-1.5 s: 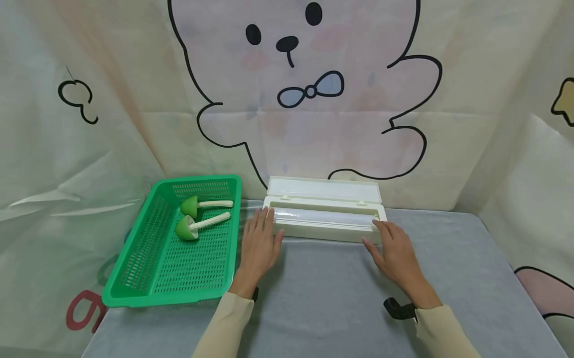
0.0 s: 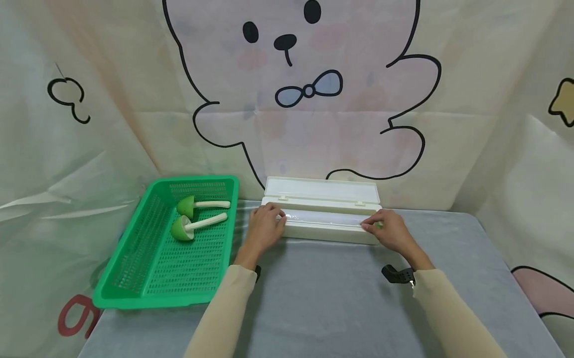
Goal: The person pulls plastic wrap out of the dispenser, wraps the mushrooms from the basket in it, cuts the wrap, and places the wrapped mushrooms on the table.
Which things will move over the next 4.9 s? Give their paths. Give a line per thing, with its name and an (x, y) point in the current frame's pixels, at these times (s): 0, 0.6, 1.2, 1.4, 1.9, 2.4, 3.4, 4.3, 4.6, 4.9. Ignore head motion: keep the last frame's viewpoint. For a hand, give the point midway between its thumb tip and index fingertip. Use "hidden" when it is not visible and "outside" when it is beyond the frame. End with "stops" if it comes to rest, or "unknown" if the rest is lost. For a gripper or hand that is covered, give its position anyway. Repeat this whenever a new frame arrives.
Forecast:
clear plastic wrap sheet: (323, 219) (323, 214) (324, 213) (322, 214) (321, 213) (322, 213) (324, 206) (325, 199) (326, 195) (326, 192)
left hand: (288, 218) (290, 211) (286, 211) (282, 204) (278, 199) (286, 200) (281, 192) (280, 179) (280, 174) (280, 168)
right hand: (368, 227) (368, 213) (371, 207) (368, 212) (369, 210) (369, 209) (375, 198) (381, 185) (383, 180) (388, 175)

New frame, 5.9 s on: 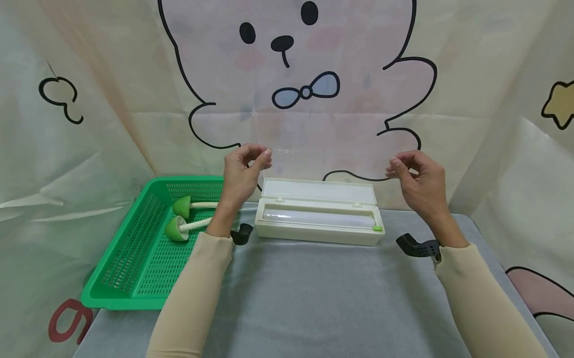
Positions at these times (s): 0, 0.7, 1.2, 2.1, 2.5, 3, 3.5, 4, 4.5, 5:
clear plastic wrap sheet: (324, 185) (324, 192) (321, 224) (319, 271) (319, 274) (317, 274) stops
left hand: (273, 152) (270, 168) (269, 221) (282, 304) (284, 299) (285, 290) (265, 248) (195, 205) (182, 202) (178, 203)
right hand: (397, 161) (399, 178) (385, 233) (367, 324) (359, 306) (357, 292) stops

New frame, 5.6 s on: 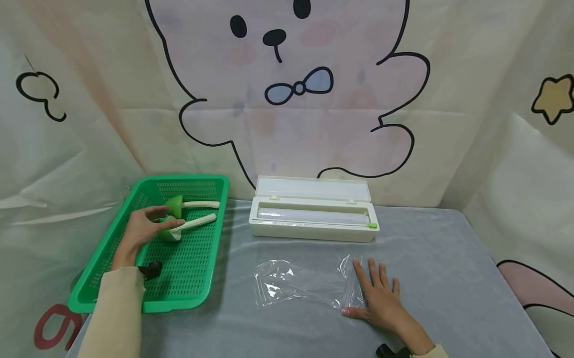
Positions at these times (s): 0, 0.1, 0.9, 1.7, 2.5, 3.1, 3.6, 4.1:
green-capped toy mushroom with white stem: (183, 226) (184, 225) (182, 223) (182, 212) (204, 200) (239, 211) (270, 222) (292, 237)
left hand: (176, 216) (179, 218) (174, 223) (174, 211) (198, 199) (233, 211) (266, 223) (292, 238)

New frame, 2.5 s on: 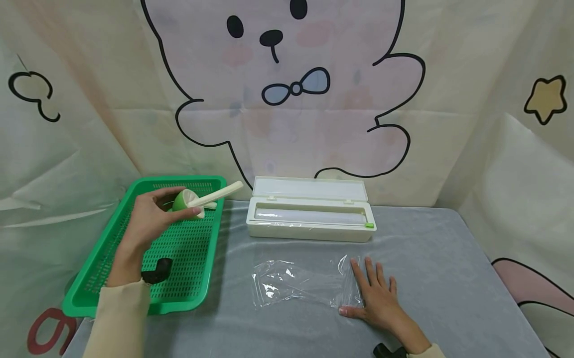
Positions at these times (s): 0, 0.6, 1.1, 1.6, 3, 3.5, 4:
green-capped toy mushroom with white stem: (201, 201) (236, 212) (268, 223) (290, 237) (304, 259) stops
left hand: (195, 200) (231, 211) (264, 223) (289, 238) (302, 258) (294, 261) (269, 306)

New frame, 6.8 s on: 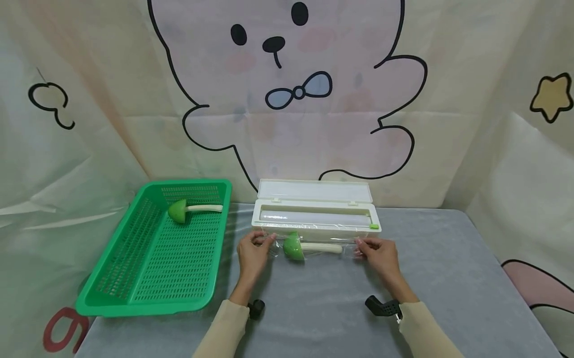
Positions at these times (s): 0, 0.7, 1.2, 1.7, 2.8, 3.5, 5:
green-capped toy mushroom with white stem: (308, 247) (307, 234) (308, 217) (310, 207) (313, 207) (312, 250) (315, 255)
clear plastic wrap sheet: (317, 245) (316, 232) (316, 217) (318, 207) (321, 207) (321, 252) (318, 252)
left hand: (274, 235) (275, 222) (274, 204) (274, 194) (272, 192) (279, 233) (289, 251)
right hand: (362, 242) (364, 229) (366, 210) (370, 199) (377, 198) (369, 246) (347, 265)

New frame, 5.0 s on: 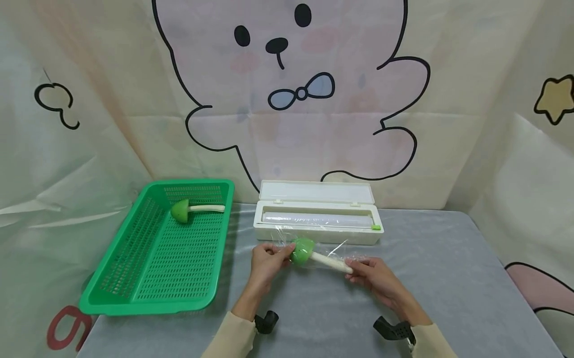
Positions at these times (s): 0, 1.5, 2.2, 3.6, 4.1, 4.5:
green-capped toy mushroom with white stem: (317, 256) (313, 252) (314, 251) (318, 247) (318, 240) (322, 217)
clear plastic wrap sheet: (320, 253) (319, 250) (315, 249) (319, 246) (320, 240) (323, 218)
left hand: (291, 251) (295, 245) (297, 250) (303, 239) (305, 230) (305, 213)
right hand: (349, 266) (343, 261) (346, 259) (348, 257) (347, 242) (355, 219)

